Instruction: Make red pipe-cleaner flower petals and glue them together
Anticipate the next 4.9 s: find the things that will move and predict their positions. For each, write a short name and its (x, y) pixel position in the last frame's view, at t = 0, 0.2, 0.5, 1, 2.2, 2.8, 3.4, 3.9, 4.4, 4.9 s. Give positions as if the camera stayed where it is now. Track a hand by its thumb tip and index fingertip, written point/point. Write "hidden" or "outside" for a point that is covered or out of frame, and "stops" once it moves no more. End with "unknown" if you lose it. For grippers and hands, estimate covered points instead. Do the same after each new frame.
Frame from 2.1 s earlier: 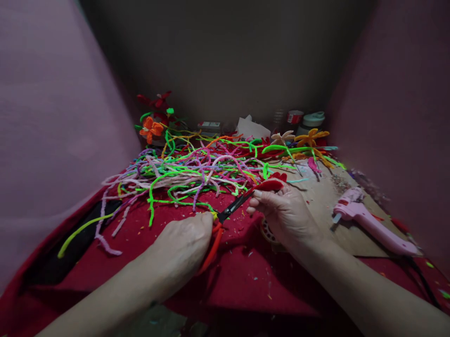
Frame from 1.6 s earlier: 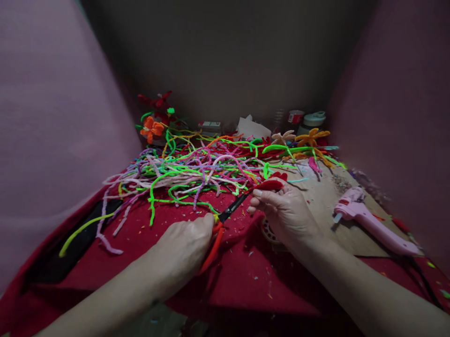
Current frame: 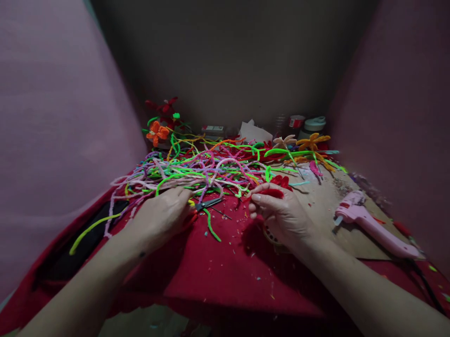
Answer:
red pipe-cleaner petal: (271, 192) (269, 194) (268, 192) (268, 189) (292, 195) (294, 203) stops
thin dark wire stem: hidden hidden hidden hidden hidden hidden hidden (247, 201) (228, 189) (230, 197)
left hand: (196, 206)/(193, 207) (243, 212)/(241, 210) (252, 203)/(250, 215) (253, 206)/(246, 219) (205, 168)/(204, 177) (201, 188)/(198, 192) (199, 212)/(203, 206) (230, 193)/(241, 186) (216, 173)/(223, 185) (224, 176)/(234, 179)
right hand: (254, 196)/(256, 194) (249, 199)/(254, 196) (252, 194)/(254, 190) (259, 181)/(255, 184) (288, 170)/(284, 175) (246, 215)/(241, 219) (239, 210)/(237, 215) (250, 219)/(261, 220) (241, 204)/(242, 202) (238, 213)/(239, 221)

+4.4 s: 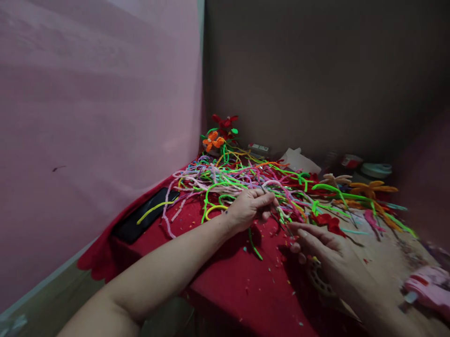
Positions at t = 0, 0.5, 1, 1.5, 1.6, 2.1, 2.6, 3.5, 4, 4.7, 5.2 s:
pink hot glue gun: (432, 292) (432, 292) (432, 292) (432, 292) (432, 292) (432, 292) (432, 292) (432, 292) (431, 287) outside (383, 215)
red pipe-cleaner petal: hidden hidden hidden hidden hidden hidden (330, 221) (317, 231) (317, 233) (307, 206) (287, 189)
thin dark wire stem: (280, 212) (281, 220) (281, 214) (319, 215) (339, 214) hidden hidden hidden hidden hidden hidden
left hand: (276, 194)/(276, 205) (282, 198)/(288, 203) (253, 172)/(256, 179) (323, 190)/(325, 192) (337, 198)/(336, 199) (280, 215)/(272, 215) (314, 220)/(312, 225) (338, 244)/(325, 239) (336, 244)/(323, 246) (322, 218)/(312, 217) (298, 195)/(291, 199)
right hand: (294, 231)/(288, 228) (287, 239)/(284, 247) (293, 248)/(290, 255) (326, 229)/(311, 231) (352, 227)/(335, 228) (341, 236)/(334, 220) (350, 221)/(343, 219) (433, 230)/(422, 226) (449, 312)/(448, 282) outside (370, 224)/(363, 232)

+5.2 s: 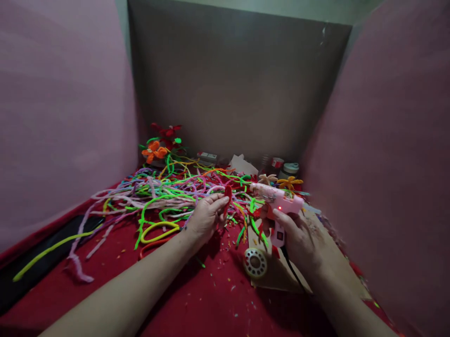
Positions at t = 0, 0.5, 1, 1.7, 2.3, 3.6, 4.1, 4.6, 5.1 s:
pink hot glue gun: (281, 204) (277, 215) (275, 216) stops
red pipe-cleaner petal: (228, 195) (236, 204) stops
left hand: (232, 199)/(229, 203) (237, 209)/(234, 212) stops
right hand: (274, 213)/(272, 220) (273, 222)/(266, 229) (270, 224)/(266, 235) (270, 224)/(267, 235) (269, 226)/(269, 238) (266, 226)/(271, 243) (267, 228)/(268, 240) (268, 228)/(270, 242) (267, 229)/(269, 244)

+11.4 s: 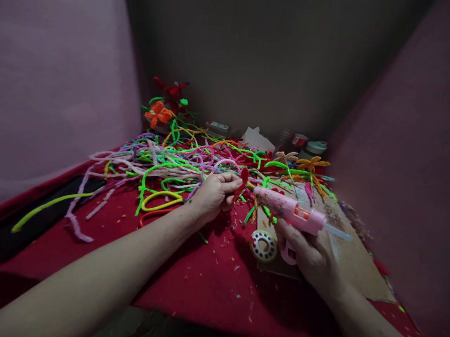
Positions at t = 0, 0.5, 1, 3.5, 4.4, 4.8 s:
pink hot glue gun: hidden (296, 211) (298, 210) (350, 251) hidden hidden
red pipe-cleaner petal: (243, 179) (245, 179) (246, 180) (249, 183) (253, 188) (256, 189)
left hand: (245, 182)/(238, 188) (247, 184)/(239, 190) (248, 185)/(239, 191) (250, 188)/(241, 195) (255, 192)/(242, 198) (257, 195)/(248, 202)

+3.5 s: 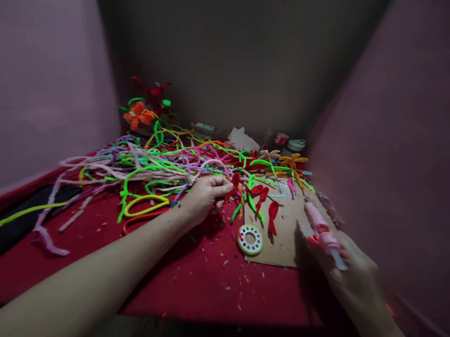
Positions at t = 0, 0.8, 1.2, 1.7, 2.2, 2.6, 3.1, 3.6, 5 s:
pink hot glue gun: (322, 234) hidden hidden (329, 256) stops
red pipe-cleaner petal: (273, 214) (274, 216) (273, 208) (260, 197) (254, 201) (254, 202) (252, 203) (249, 203) (246, 195)
red pipe-cleaner petal: (235, 182) (238, 185) (241, 187) (245, 188) (245, 194) (244, 194) (244, 195) (244, 196) (239, 192)
left hand: (236, 186)/(228, 193) (240, 189)/(229, 196) (242, 192)/(234, 199) (247, 193)/(241, 201) (242, 200)/(237, 209) (240, 201)/(237, 209) (238, 201)/(235, 210) (239, 202)/(236, 210) (241, 195)/(238, 201)
right hand: (312, 239)/(314, 214) (275, 212)/(277, 213) (273, 213)/(271, 215) (259, 187)/(259, 192) (253, 196)/(246, 192) (253, 198)/(246, 191) (252, 199)/(245, 195) (252, 198)/(242, 197) (241, 202)/(241, 209)

